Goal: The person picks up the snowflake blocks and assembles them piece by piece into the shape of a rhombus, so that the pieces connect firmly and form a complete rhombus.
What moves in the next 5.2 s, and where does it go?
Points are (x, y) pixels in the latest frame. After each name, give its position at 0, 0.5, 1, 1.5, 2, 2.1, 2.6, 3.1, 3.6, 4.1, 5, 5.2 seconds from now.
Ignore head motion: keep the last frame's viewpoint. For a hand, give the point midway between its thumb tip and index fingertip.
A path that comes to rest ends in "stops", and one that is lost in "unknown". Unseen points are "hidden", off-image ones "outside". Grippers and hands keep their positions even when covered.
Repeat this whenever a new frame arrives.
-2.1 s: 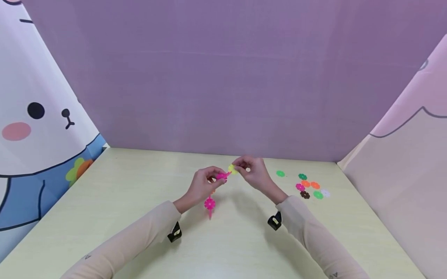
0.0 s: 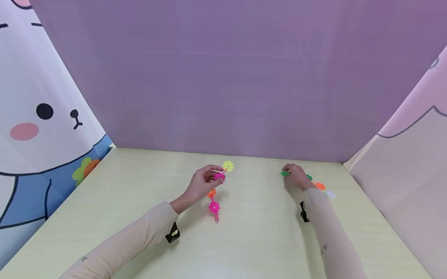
multicolored snowflake block chain: (217, 188) (217, 189) (216, 189) (217, 189) (218, 191) (219, 191) (221, 192) (223, 192) (224, 192) (225, 193) stops
light green snowflake block: (285, 174) (284, 174) (283, 175) (276, 172) (258, 177) (255, 176) (237, 175) (232, 174) stops
right hand: (283, 175) (284, 175) (285, 173) (276, 171) (259, 177) (255, 177) (240, 176) (235, 177) (232, 178) stops

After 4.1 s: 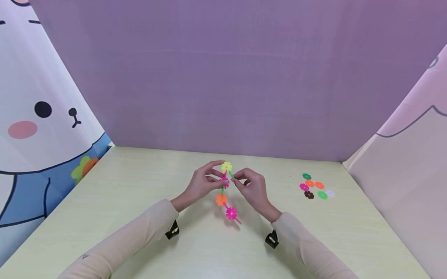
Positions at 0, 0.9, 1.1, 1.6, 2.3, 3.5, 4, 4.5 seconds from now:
right hand: (232, 179) (234, 181) (233, 179) (232, 179) (251, 181) (301, 187) stops

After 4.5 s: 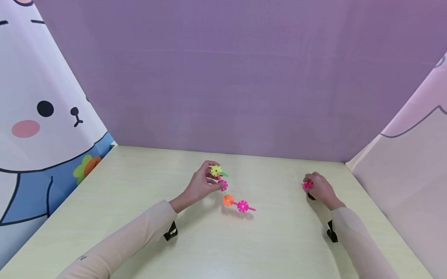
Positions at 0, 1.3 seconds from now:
pink snowflake block: (307, 185) (276, 182)
right hand: (304, 186) (277, 181)

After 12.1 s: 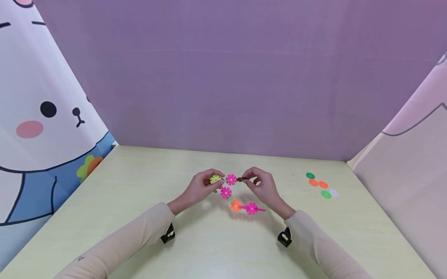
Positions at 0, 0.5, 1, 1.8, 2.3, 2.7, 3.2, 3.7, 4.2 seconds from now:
right hand: (243, 179) (243, 179) (241, 181) (241, 183) (240, 184) stops

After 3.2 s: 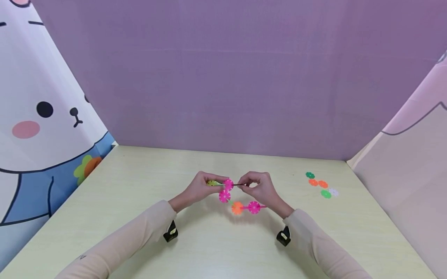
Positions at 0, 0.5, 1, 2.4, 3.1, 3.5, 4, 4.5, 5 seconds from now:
multicolored snowflake block chain: (230, 199) (230, 199) (231, 199) (224, 199) (221, 202) (224, 199) (224, 197) (222, 197) (220, 198)
right hand: (237, 186) (236, 187) (238, 186) (236, 185) (235, 186) (235, 184) (236, 182) (261, 179) (289, 178)

